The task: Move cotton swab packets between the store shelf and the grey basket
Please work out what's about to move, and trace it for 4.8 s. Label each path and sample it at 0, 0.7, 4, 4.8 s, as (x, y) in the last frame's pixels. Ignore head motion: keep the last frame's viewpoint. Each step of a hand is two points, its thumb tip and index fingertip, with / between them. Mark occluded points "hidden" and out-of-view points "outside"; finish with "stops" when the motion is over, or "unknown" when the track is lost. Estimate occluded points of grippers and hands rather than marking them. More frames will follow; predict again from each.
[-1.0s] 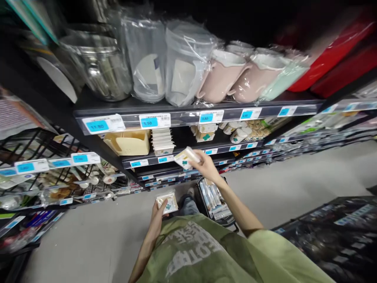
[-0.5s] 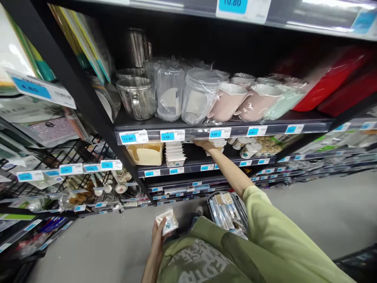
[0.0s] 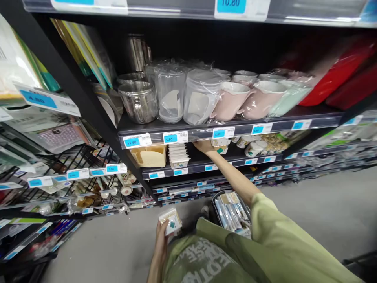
cotton swab packet with green clover: (171, 222) (193, 210) hidden hidden
cotton swab packet with green clover: hidden hidden (170, 211) (187, 202)
left hand: (170, 218)/(169, 216) (192, 212)/(189, 206) (170, 214)/(168, 210) (182, 202)/(185, 200)

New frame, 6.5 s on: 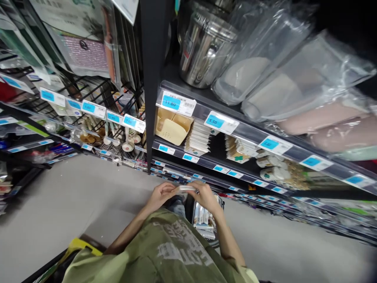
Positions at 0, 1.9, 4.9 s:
left hand: (176, 192)/(174, 188) (157, 191)/(157, 191) unknown

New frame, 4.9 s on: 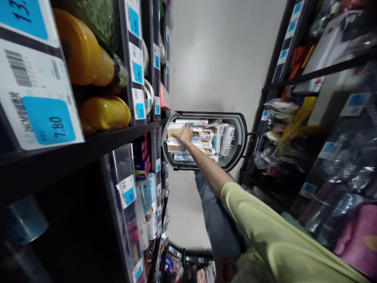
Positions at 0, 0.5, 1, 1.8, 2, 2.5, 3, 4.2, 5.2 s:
cotton swab packet with green clover: (176, 133) (209, 150) outside hidden hidden hidden hidden hidden hidden
right hand: (172, 134)/(184, 125) (205, 157)/(211, 147) outside unknown

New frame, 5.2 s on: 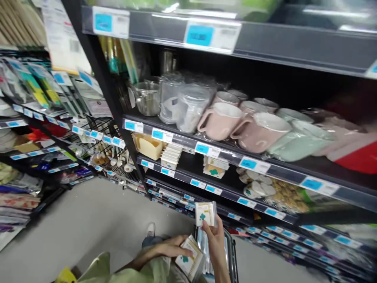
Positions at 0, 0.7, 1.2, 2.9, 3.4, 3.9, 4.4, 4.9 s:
cotton swab packet with green clover: (206, 214) (190, 155) (189, 152) stops
cotton swab packet with green clover: (190, 257) (142, 225) (141, 218) (140, 217) (140, 219) (137, 219) (138, 216) (140, 196)
left hand: (193, 259)/(199, 249) (142, 221)/(148, 217) (141, 215)/(148, 211) (141, 214)/(148, 210) (140, 214)/(146, 211) (137, 214)/(143, 210) (137, 212)/(143, 208) (138, 195)/(141, 192)
right hand: (204, 221)/(212, 213) (194, 157)/(194, 154) (192, 149)/(195, 148) (190, 145)/(195, 143) (186, 144)/(192, 142) unknown

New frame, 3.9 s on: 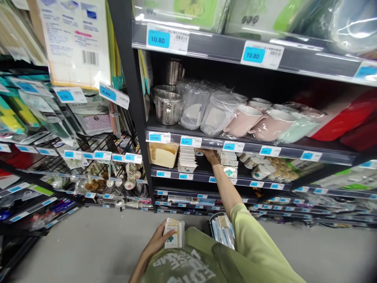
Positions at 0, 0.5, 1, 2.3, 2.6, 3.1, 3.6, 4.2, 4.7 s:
cotton swab packet with green clover: (174, 234) (174, 230) (168, 209) (178, 209) (179, 208) (180, 208) (202, 204) (210, 204) (202, 198)
cotton swab packet with green clover: hidden hidden hidden (175, 225) (175, 225) (175, 224) (177, 214) (173, 221) (172, 222)
left hand: (173, 229)/(175, 223) (174, 227)/(175, 221) (168, 208)/(165, 205) (177, 221)/(174, 213) (178, 221)/(174, 213) (179, 220)/(175, 214) (176, 214)/(173, 213) (172, 210)/(172, 211) (170, 212)/(171, 213)

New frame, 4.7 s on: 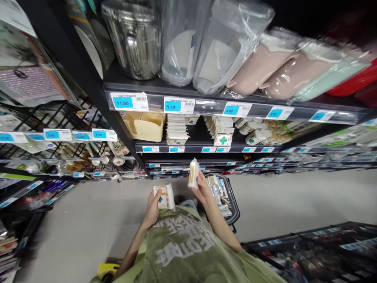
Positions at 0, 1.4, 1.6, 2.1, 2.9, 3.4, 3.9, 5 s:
cotton swab packet with green clover: (194, 175) hidden (190, 122) stops
cotton swab packet with green clover: (164, 197) (154, 202) (154, 201) (161, 194) (168, 182) (166, 185) (166, 185) (164, 192)
left hand: (160, 189)/(163, 188) (149, 195)/(153, 193) (150, 195)/(153, 191) (156, 193)/(158, 188) (164, 191)/(167, 186) (161, 192)/(166, 189) (162, 193)/(167, 192) (162, 202)/(168, 201)

